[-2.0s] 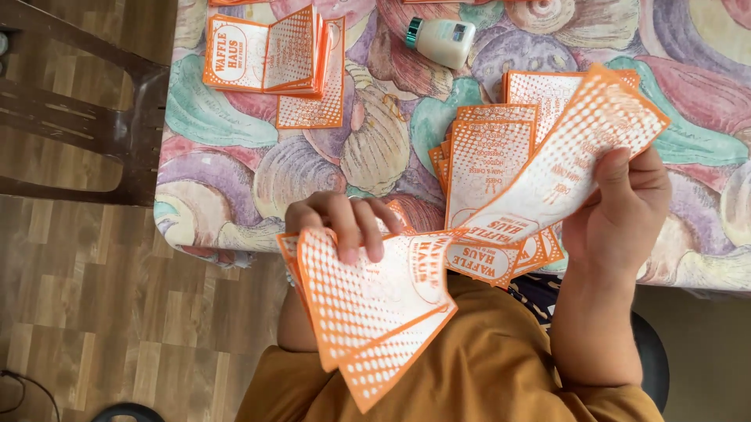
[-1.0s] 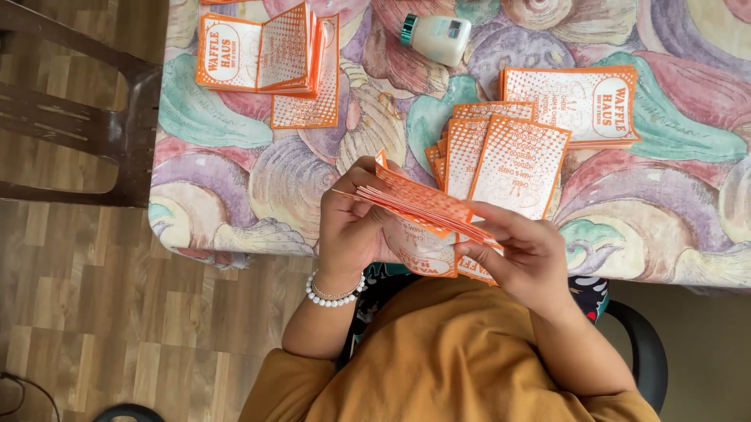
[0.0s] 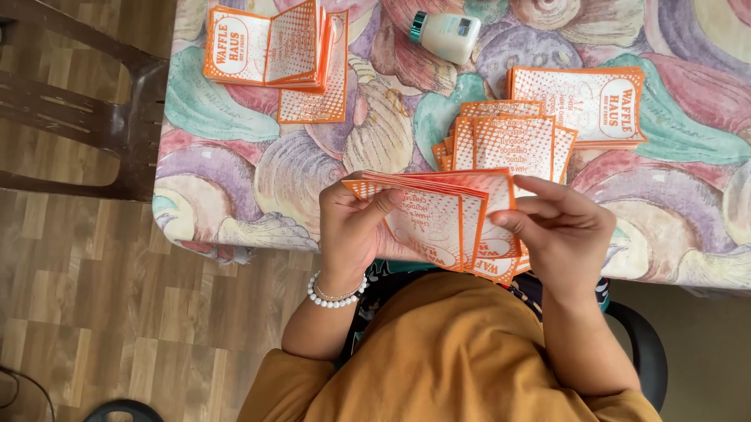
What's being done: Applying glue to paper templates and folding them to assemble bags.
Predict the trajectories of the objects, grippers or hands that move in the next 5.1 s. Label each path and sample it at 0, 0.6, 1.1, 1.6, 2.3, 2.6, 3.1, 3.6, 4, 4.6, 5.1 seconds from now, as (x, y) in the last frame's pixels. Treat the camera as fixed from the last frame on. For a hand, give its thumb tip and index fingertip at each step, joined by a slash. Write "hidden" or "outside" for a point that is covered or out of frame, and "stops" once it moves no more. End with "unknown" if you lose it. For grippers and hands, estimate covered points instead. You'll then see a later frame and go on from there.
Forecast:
bunch of orange and white paper bags: (428, 213) (457, 242) (412, 286) (440, 238) (437, 199) (442, 209) (441, 212) (435, 212) (438, 200) (471, 204) hidden
loose pile of orange and white paper bags: (502, 158) (502, 158) (502, 158) (502, 158) (502, 158) (502, 158) (502, 158) (502, 158) (502, 158) (502, 158) (532, 157)
single Waffle Haus paper bag: (495, 211) (513, 210) (560, 214) (477, 193) (538, 158) (538, 158) hidden hidden hidden hidden hidden
single Waffle Haus paper bag: hidden hidden hidden hidden hidden hidden hidden (531, 172) (529, 145) hidden hidden
left hand: (405, 193)/(393, 182) (443, 227)/(449, 201) (393, 226)/(400, 246) (420, 211)/(416, 209) (412, 185)/(407, 183) (420, 191)/(413, 182) (420, 187)/(417, 181) (414, 184)/(414, 170) (425, 178)/(421, 175) (455, 174)/(429, 148) (484, 193)/(440, 162)
right hand: (488, 220)/(517, 180) (503, 260)/(537, 248) (602, 228)/(615, 201) (532, 252)/(542, 171) (538, 199)/(572, 151) (485, 219)/(510, 197) (508, 215)/(527, 158) (563, 158)/(595, 135) (512, 197)/(559, 151) (566, 187)/(610, 155) (513, 206)/(566, 154)

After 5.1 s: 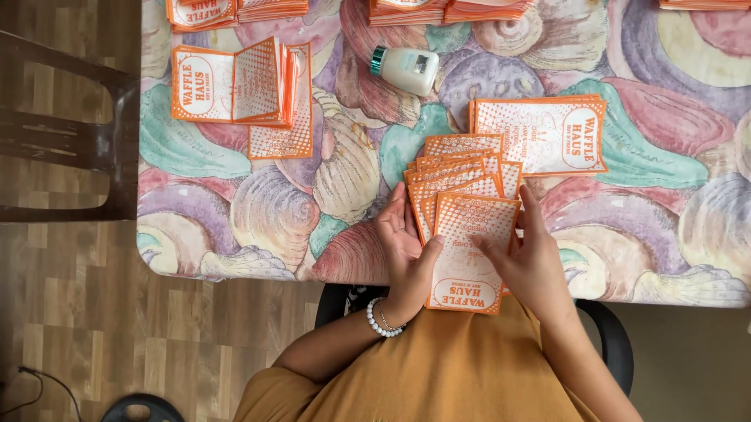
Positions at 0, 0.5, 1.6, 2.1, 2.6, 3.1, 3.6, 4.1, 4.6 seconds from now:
loose pile of orange and white paper bags: (467, 229) (416, 187) (410, 186) (428, 184) (530, 242) stops
neat stack of orange and white paper bags: (540, 135) (540, 135) (540, 135) (540, 135) (540, 135) (540, 135) (545, 152) (547, 151) (531, 113)
left hand: (444, 234)/(402, 202) (411, 243)/(352, 160) (421, 204)/(382, 148) (417, 207)/(401, 190) (489, 188)/(482, 93) (486, 181)/(532, 71) (486, 182)/(535, 88) (481, 185)/(546, 80) (526, 88)/(510, 90)
right hand: (476, 240)/(528, 186) (472, 231)/(505, 171) (434, 192)/(452, 137) (444, 199)/(452, 160) (539, 234)/(510, 198) (533, 135)/(533, 90) (515, 132)/(523, 109) (520, 134)/(526, 107) (559, 113)/(549, 82)

